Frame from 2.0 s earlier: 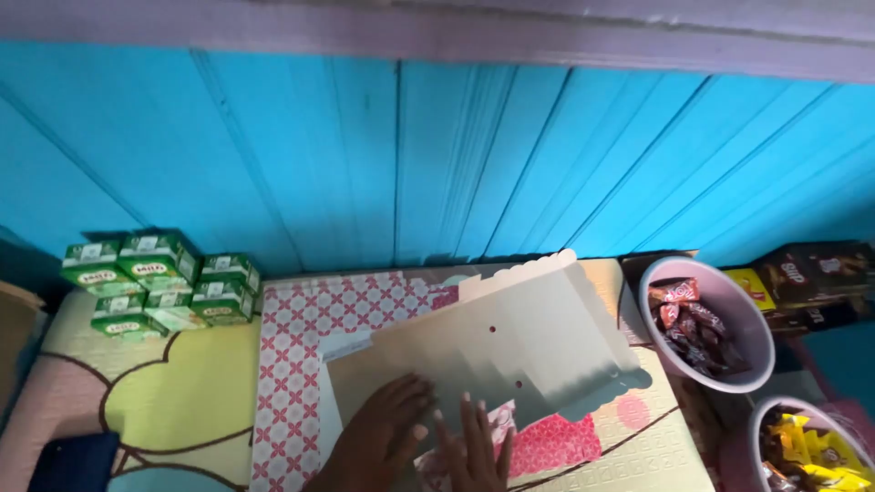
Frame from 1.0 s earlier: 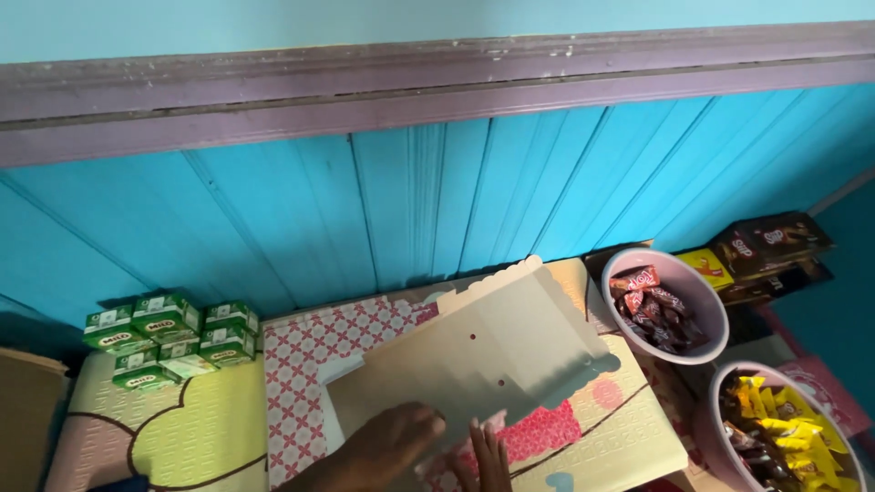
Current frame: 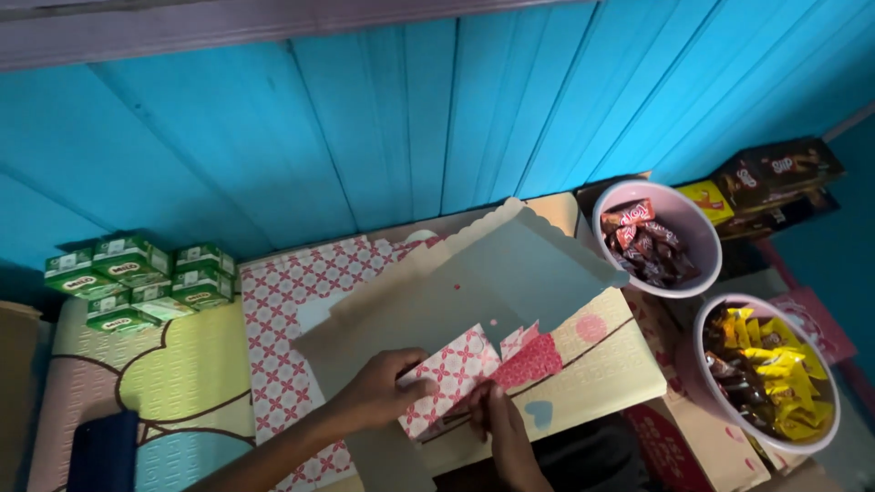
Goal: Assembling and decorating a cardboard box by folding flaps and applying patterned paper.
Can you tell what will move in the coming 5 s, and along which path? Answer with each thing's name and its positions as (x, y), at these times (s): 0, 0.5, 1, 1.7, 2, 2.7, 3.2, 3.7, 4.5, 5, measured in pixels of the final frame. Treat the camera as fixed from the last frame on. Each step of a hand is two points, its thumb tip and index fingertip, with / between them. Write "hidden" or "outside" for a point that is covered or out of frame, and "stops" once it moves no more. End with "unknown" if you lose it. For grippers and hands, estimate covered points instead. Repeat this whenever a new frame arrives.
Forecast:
unfolded cardboard box with pink floral pattern: (440, 320) (439, 326) (443, 321) (449, 314) (457, 311) (453, 314) (455, 312) (455, 315) (450, 319) (447, 325)
left hand: (442, 376)/(411, 387) (447, 398)/(452, 394) (460, 389)/(442, 391) (467, 384)/(459, 381) (478, 380)/(467, 379) (475, 375)/(463, 379) (473, 370)/(460, 377) (466, 368)/(444, 382) (461, 370)/(443, 385) (460, 373)/(428, 389)
right hand: (500, 384)/(469, 410) (493, 363)/(494, 405) (494, 356)/(496, 400) (499, 357)/(499, 401) (504, 359)/(506, 401) (497, 362)/(499, 404) (498, 359)/(499, 402) (500, 369)/(481, 402) (466, 392)/(463, 422) (434, 414)/(422, 431)

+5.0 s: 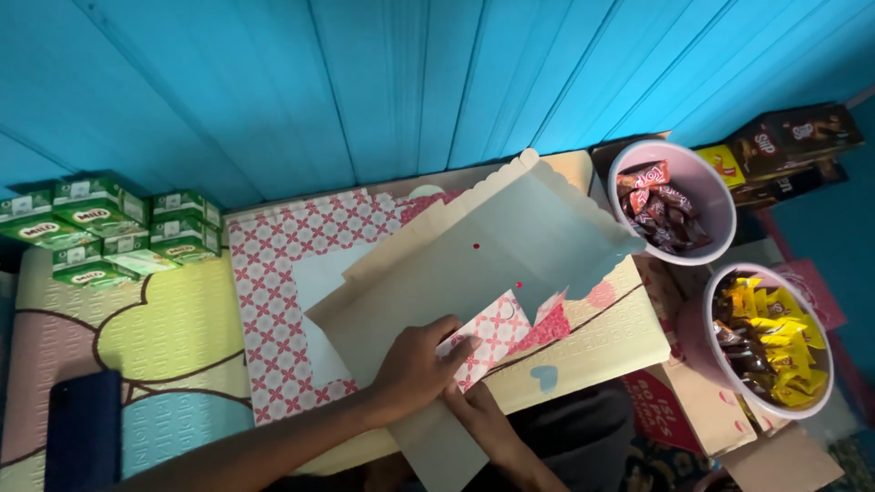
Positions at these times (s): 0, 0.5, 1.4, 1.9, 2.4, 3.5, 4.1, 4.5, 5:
left hand: (475, 338)/(441, 353) (468, 337)/(436, 355) (461, 343)/(426, 358) (441, 374)/(426, 365) (458, 348)/(437, 365) (457, 335)/(430, 362) (460, 337)/(433, 364) (457, 338)/(430, 361) (454, 344)/(433, 369)
right hand: (445, 378)/(430, 394) (453, 367)/(453, 404) (505, 325)/(485, 370) (521, 314)/(517, 357) (505, 324)/(511, 363) (483, 339)/(485, 378) (456, 363)/(450, 407) (439, 381)/(428, 355) (468, 359)/(456, 362)

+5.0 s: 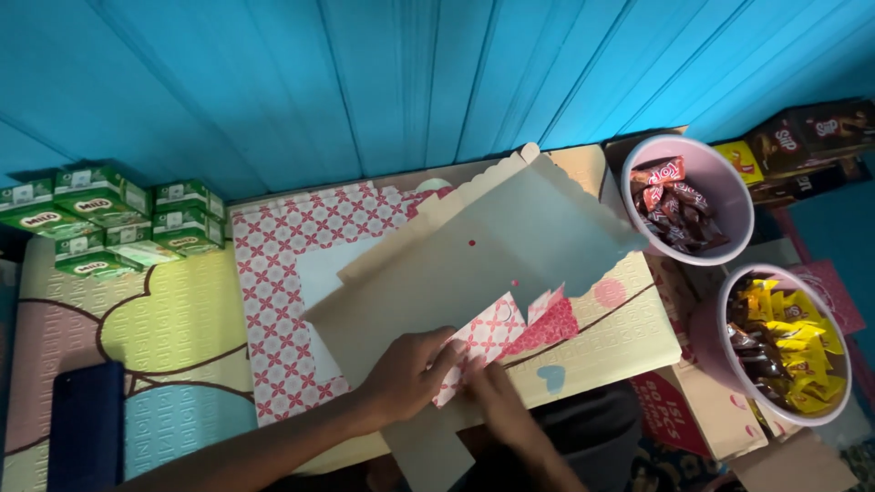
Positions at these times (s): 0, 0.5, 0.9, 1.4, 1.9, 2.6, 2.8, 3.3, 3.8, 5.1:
left hand: (461, 343)/(439, 368) (460, 343)/(433, 365) (457, 344)/(429, 365) (450, 344)/(427, 363) (458, 376)/(456, 375) (439, 361)/(459, 309) stops
right hand: (474, 357)/(462, 360) (507, 335)/(477, 347) (508, 323)/(498, 361) (519, 324)/(498, 371) (477, 411)/(489, 370) (434, 403)/(450, 339) (443, 424)/(462, 356) (446, 426)/(462, 351) (465, 462)/(490, 394) (497, 410)/(491, 399)

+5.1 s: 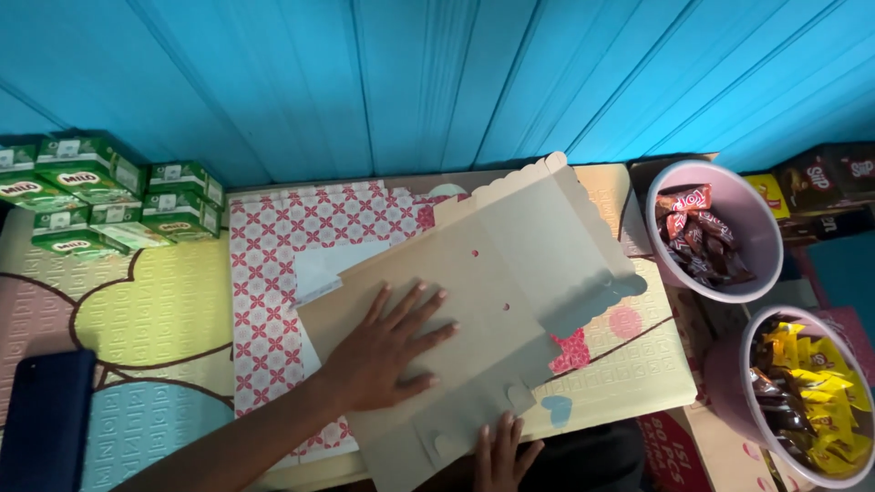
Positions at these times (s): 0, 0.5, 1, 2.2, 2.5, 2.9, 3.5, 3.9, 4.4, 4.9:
left hand: (439, 379)/(459, 327) (437, 379)/(455, 328) (429, 392)/(458, 327) (423, 351)/(446, 324) (416, 336)/(438, 327) (428, 370)/(430, 344) (420, 359)/(426, 348) stops
right hand: (489, 438)/(485, 426) (443, 476)/(474, 407) (416, 420)/(437, 351) (449, 403)/(476, 363) (459, 393)/(489, 356) (455, 402)/(472, 367) (458, 410)/(441, 387) (432, 430)/(413, 406) (458, 440)/(427, 397) (471, 419)/(440, 386)

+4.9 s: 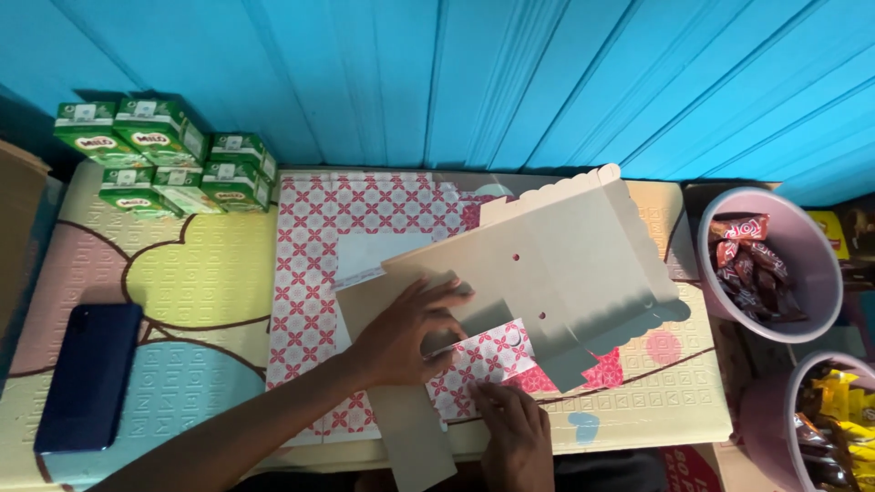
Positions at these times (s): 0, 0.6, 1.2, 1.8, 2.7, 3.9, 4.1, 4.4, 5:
unfolded cardboard box with pink floral pattern: (489, 298) (490, 299) (489, 299) (491, 301) (490, 304) (482, 346) (485, 350) (502, 364) (440, 400)
left hand: (454, 352)/(460, 345) (456, 354)/(461, 344) (458, 354)/(461, 343) (457, 359)/(462, 340) (424, 418)/(414, 338) (426, 484)/(426, 477) outside/(437, 491) outside outside/(440, 476)
right hand: (497, 425)/(470, 387) (523, 408)/(498, 374) (522, 402)/(513, 363) (509, 413)/(494, 374) (489, 391)/(513, 341) (489, 437)/(530, 416) (520, 458)/(535, 430) (569, 475)/(579, 435) (582, 380)/(562, 340)

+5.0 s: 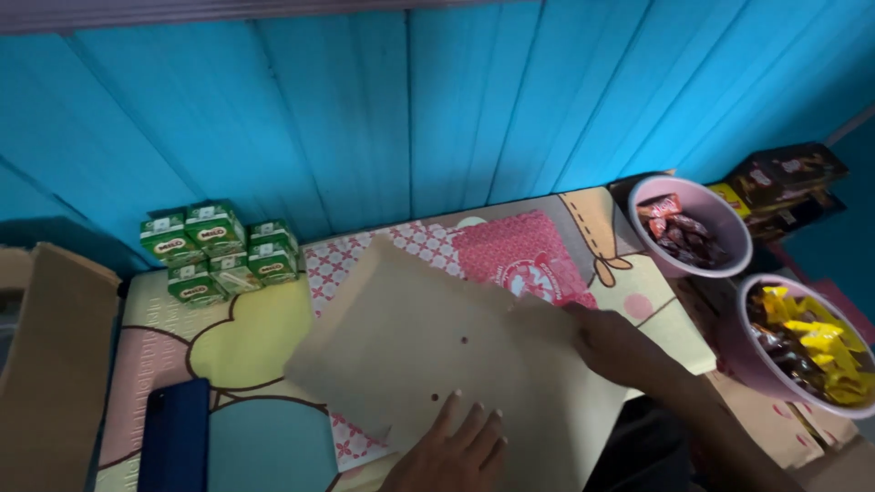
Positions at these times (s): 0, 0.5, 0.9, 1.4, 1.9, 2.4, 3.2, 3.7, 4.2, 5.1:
unfolded cardboard box with pink floral pattern: (479, 384) (413, 354) (405, 356) (410, 366) (410, 365) (406, 364) (405, 363) (513, 332) (569, 318) (507, 320)
left hand: (495, 452)/(497, 438) (492, 432)/(459, 388) (467, 369)/(441, 324) (450, 382)/(440, 327) (446, 382)/(439, 324) (449, 385)/(438, 322) (443, 389)/(441, 321) (518, 398)/(512, 356) (548, 425)/(546, 396) (497, 362)/(501, 366)
right hand: (583, 336)/(558, 313) (478, 280)/(457, 266) (449, 283)/(444, 274) (460, 318)/(438, 309) (473, 317)/(456, 306) (489, 321)/(478, 305) (502, 314)/(491, 303) (639, 340)/(637, 325) unknown

